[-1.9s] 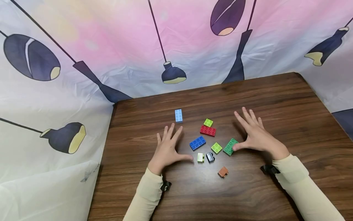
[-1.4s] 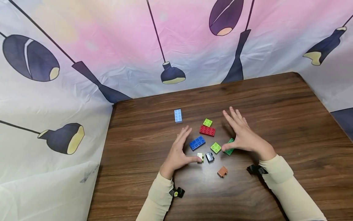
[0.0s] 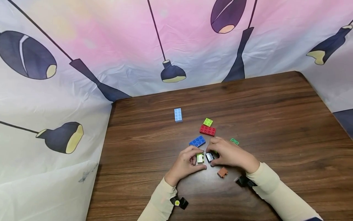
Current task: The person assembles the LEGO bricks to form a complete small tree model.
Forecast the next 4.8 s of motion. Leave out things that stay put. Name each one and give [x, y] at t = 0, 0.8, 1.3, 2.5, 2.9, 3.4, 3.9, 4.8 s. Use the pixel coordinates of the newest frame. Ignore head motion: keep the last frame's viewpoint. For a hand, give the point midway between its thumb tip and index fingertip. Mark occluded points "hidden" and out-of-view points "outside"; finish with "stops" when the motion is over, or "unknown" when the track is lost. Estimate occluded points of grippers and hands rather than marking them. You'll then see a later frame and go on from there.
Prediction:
small lime green brick: [200, 158] [207, 153] [203, 151] [200, 152] stops
small black brick: [210, 157] [208, 135] [206, 141] [204, 147] [204, 148] [204, 149] stops
left hand: [202, 161] [205, 152] [204, 152] [203, 152] [203, 152] [203, 152] [203, 153] [204, 154]
right hand: [205, 160] [200, 138] [200, 143] [199, 148] [199, 149] [200, 150] [200, 151] [201, 153]

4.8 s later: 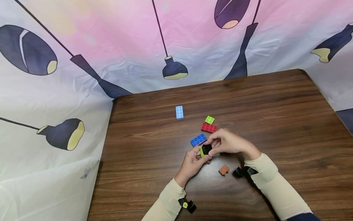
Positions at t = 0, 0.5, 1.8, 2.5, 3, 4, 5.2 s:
small lime green brick: hidden hidden [217, 145] [213, 142] [211, 139] [206, 144] [205, 144]
right hand: [203, 151] [203, 151] [212, 149] [205, 142] [205, 137] [201, 143] [202, 146]

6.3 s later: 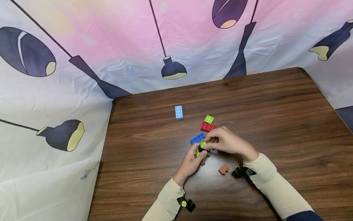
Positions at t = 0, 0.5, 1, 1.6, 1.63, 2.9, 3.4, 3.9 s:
small lime green brick: [197, 153] [198, 153] [197, 153] [197, 156] [197, 156] [199, 160] stops
small black brick: [200, 149] [200, 150] [200, 150] [199, 155] [200, 155] [195, 153] [192, 153] [192, 153]
small lime green brick: [204, 145] [204, 146] [203, 147] [203, 150] [203, 150] [199, 146] [195, 146] [196, 147]
right hand: [201, 147] [200, 148] [199, 148] [197, 151] [197, 151] [197, 140] [187, 123] [172, 116]

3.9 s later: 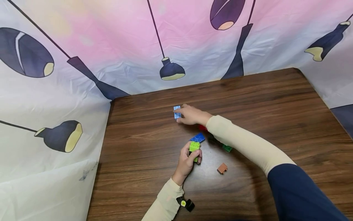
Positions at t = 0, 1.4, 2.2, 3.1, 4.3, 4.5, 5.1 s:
small black brick: [191, 153] [195, 153] [200, 155] stops
long light blue brick: [177, 112] [192, 126] [194, 134] [194, 138] stops
right hand: [170, 116] [188, 124] [195, 137] [195, 141] stops

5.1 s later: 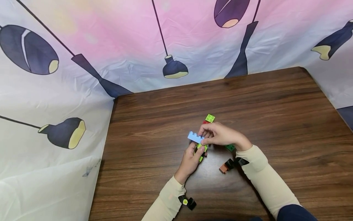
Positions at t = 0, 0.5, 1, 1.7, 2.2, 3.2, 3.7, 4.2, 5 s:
long dark green brick: [231, 147] [231, 147] [231, 147] [232, 146] [221, 140] [211, 142] stops
right hand: [196, 141] [196, 142] [201, 136] [225, 147] [214, 139] [203, 142] stops

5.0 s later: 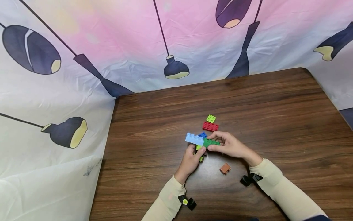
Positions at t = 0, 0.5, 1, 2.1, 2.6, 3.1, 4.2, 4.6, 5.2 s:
long dark blue brick: [202, 135] [202, 135] [202, 135] [202, 135] [202, 135] [202, 135] [208, 138] [214, 140] [214, 135]
right hand: [203, 145] [204, 145] [204, 145] [203, 145] [202, 146] [204, 146] [206, 142] [216, 143] [213, 133]

